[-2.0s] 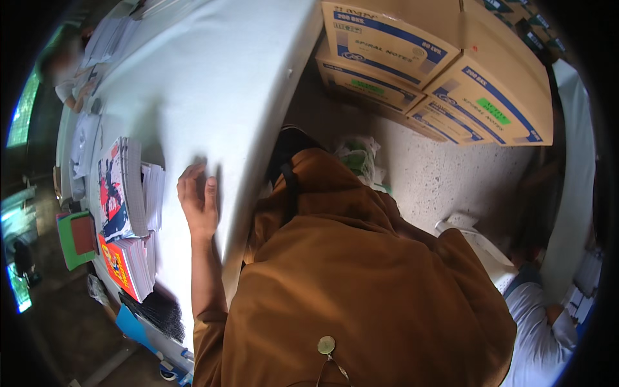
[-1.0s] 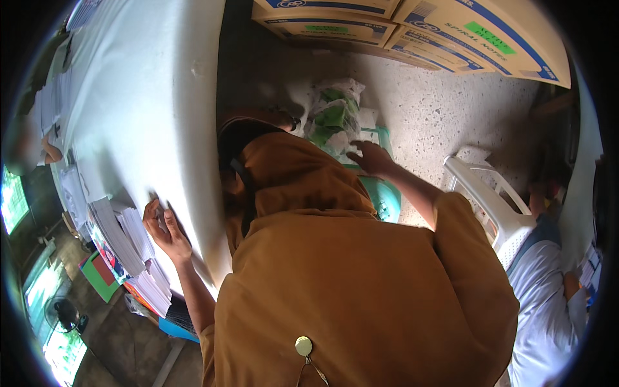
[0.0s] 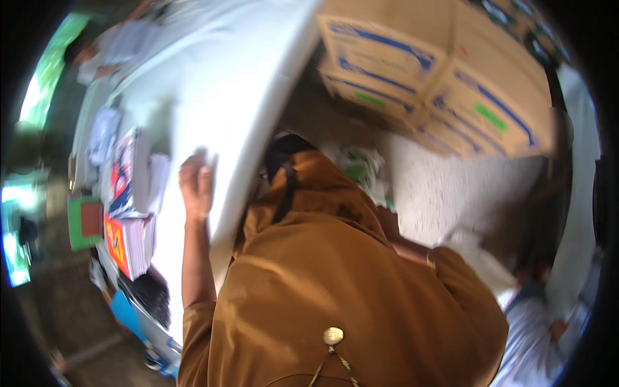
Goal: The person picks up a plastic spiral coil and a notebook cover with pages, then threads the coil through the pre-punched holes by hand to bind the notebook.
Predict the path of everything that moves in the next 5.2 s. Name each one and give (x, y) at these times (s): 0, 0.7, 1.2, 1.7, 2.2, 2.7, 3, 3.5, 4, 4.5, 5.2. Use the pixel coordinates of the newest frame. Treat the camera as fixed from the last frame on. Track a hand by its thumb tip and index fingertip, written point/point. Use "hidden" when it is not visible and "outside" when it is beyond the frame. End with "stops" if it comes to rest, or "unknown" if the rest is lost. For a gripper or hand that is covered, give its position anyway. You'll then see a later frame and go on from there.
stack of orange volleyball notebooks: (128, 244) (128, 244) (125, 223) (113, 201) stops
stack of navy and red unbound notebooks: (133, 174) (133, 174) (135, 164) (129, 143) (119, 150) stops
navy and red splash-cover notebook: hidden hidden hidden hidden (111, 145) (130, 200) (162, 196) (158, 199) (155, 188) stops
black plastic spiral coil: hidden hidden hidden hidden hidden hidden hidden hidden hidden (146, 275) (135, 240)
left hand: (206, 167)/(202, 156) (144, 255)/(143, 270) (127, 241)/(142, 249) (116, 216)/(131, 223) (125, 214)/(129, 210) (135, 231)/(127, 223) (167, 223)/(160, 217) (147, 275)/(140, 277) (140, 277)/(136, 279) (134, 271)/(142, 276) (130, 234)/(142, 232)
right hand: (365, 217)/(371, 219) (203, 155)/(187, 116) (180, 164)/(169, 141) (159, 149)/(153, 127) (133, 166)/(120, 157) (149, 170)/(144, 165) (159, 180)/(151, 176) (161, 178)/(152, 178) (157, 167)/(149, 166) stops

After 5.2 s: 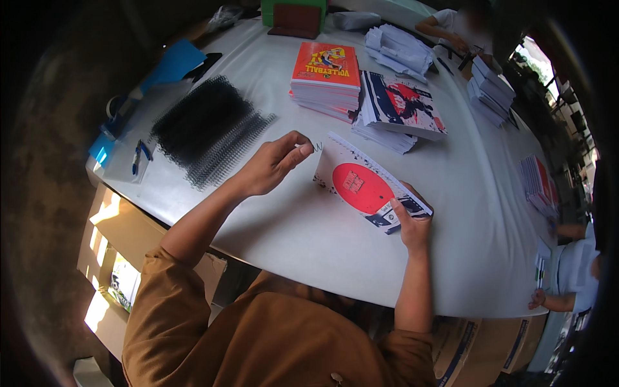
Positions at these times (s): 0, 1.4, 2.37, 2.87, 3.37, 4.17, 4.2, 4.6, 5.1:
navy and red splash-cover notebook: (368, 187) (327, 209) (308, 224) (307, 207) (331, 216) (376, 233) (387, 226) (429, 218) (430, 221)
navy and red splash-cover notebook: hidden hidden hidden hidden hidden hidden hidden (388, 152) (374, 209)
black plastic spiral coil: (295, 149) (296, 169) (296, 203) (286, 200) (317, 182) (368, 223) (377, 222) (406, 229) (403, 215)
left hand: (308, 147)/(305, 158) (305, 171)/(317, 127) (295, 239)/(283, 180) (309, 235)/(291, 193) (332, 293)/(362, 241) (401, 213)/(424, 181) (411, 194)/(435, 154) (360, 196)/(365, 192) (317, 208)/(325, 182)
right hand: (394, 198)/(396, 181) (369, 246)/(364, 217) (330, 254)/(339, 229) (324, 246)/(328, 226) (340, 242)/(356, 214) (385, 239)/(392, 226) (393, 239)/(402, 224) (397, 263)/(426, 229) (401, 242)/(409, 220)

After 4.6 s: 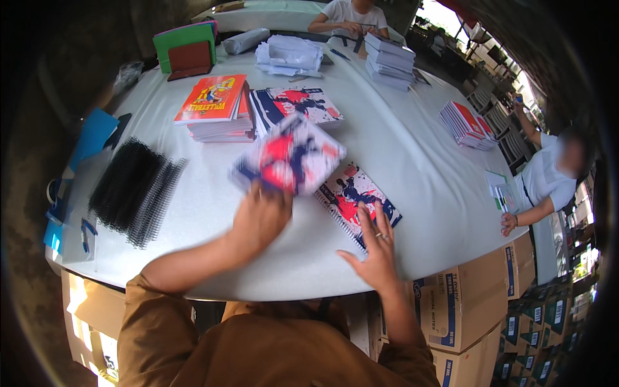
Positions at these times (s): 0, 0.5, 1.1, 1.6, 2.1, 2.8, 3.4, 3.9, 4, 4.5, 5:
navy and red splash-cover notebook: (289, 157) (289, 212) (264, 237) (280, 223) (288, 217) (287, 220) (279, 228) (280, 255) (274, 247) (277, 256) (252, 262)
black plastic spiral coil: hidden hidden hidden (165, 185) (190, 192) (194, 187) (197, 179) (207, 203) (223, 205) (234, 218) (206, 239)
left hand: (277, 205)/(280, 200) (237, 230)/(238, 204) (234, 239)/(236, 233) (169, 189)/(162, 188) (200, 193)/(209, 186) (219, 184)/(218, 190) (250, 243)/(230, 186) (248, 234)/(192, 171) (261, 275)/(235, 216) (275, 261)/(236, 184) (275, 182)/(272, 170)
right hand: (337, 254)/(351, 213) (325, 233)/(327, 211) (297, 250)/(294, 230) (306, 232)/(305, 214) (319, 225)/(318, 210) (319, 229)/(315, 215) (315, 238)/(302, 225) (300, 261)/(294, 243) (294, 258)/(290, 238) (290, 264)/(282, 246) (269, 266)/(250, 260)

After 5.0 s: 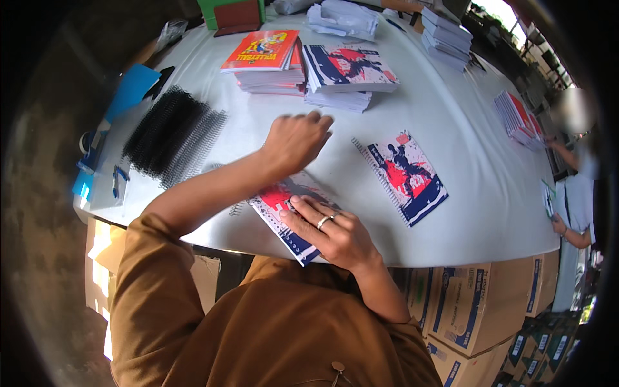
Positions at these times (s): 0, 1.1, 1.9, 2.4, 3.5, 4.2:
navy and red splash-cover notebook: (293, 214) (337, 191) (333, 192) (334, 191) (335, 188) (324, 193)
black plastic spiral coil: (247, 184) (282, 131) (276, 135) (276, 142) (279, 126) (287, 151)
left hand: (327, 135)/(325, 124) (340, 129)/(341, 123) (322, 199)/(317, 131) (313, 168)/(316, 161) (314, 166)/(320, 156) (297, 228)/(310, 171)
right hand: (309, 221)/(291, 211) (358, 191)/(356, 178) (351, 203)/(352, 187) (359, 194)/(357, 179) (355, 192)/(355, 175) (338, 204)/(337, 182)

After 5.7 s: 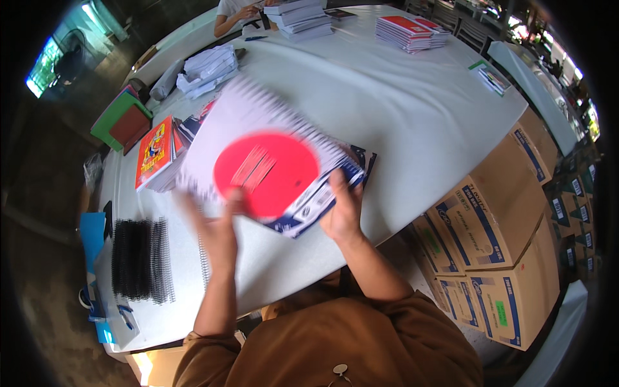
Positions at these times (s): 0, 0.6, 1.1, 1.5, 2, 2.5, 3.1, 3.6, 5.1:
navy and red splash-cover notebook: (268, 163) (331, 167) (324, 158) stops
navy and red splash-cover notebook: hidden hidden (217, 116) (267, 202) (276, 214) (277, 214) (279, 217) (279, 216) (268, 248)
black plastic spiral coil: (294, 122) (349, 143) (337, 132) stops
black plastic spiral coil: (204, 256) (204, 256) (204, 246) (205, 239) (205, 230) (184, 234) (167, 227) (184, 233) (175, 241)
left hand: (232, 189)/(193, 178) (313, 199)/(291, 167) (227, 134)/(225, 126) (215, 227)/(186, 203) (209, 228)/(197, 223) (201, 216)/(208, 224) (198, 220)/(192, 212) (202, 211)/(212, 223) (257, 267)/(204, 232)
right hand: (335, 172)/(330, 145) (352, 206)/(371, 178) (359, 194)/(379, 166) (319, 202)/(310, 184) (304, 212)/(298, 199) (305, 208)/(300, 192) (310, 216)/(302, 200) (309, 213)/(303, 197) (299, 249)/(287, 237)

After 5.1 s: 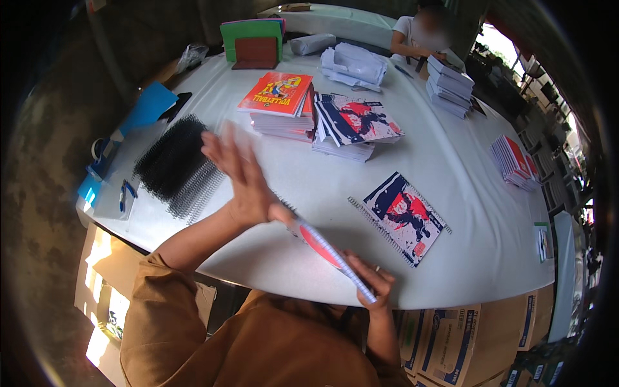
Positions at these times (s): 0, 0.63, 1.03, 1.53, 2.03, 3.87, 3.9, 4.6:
navy and red splash-cover notebook: (329, 254) (347, 248) (349, 244) (348, 243) (348, 241) (319, 240) (321, 238) (304, 244)
black plastic spiral coil: (266, 189) (291, 199) (284, 192) (278, 187) (291, 179) (306, 219) (312, 219) (290, 238)
left hand: (306, 262)/(297, 203) (302, 211)/(302, 198) (293, 199)/(290, 189) (293, 192)/(290, 190) (303, 205)/(312, 177) (285, 246)/(287, 190) (284, 259)/(292, 209) (280, 240)/(253, 186)
right hand: (352, 273)/(353, 258) (375, 262)/(374, 252) (374, 257)/(375, 245) (373, 257)/(374, 250) (374, 259)/(376, 248) (333, 268)/(336, 245) (333, 269)/(337, 246) (314, 273)/(319, 251)

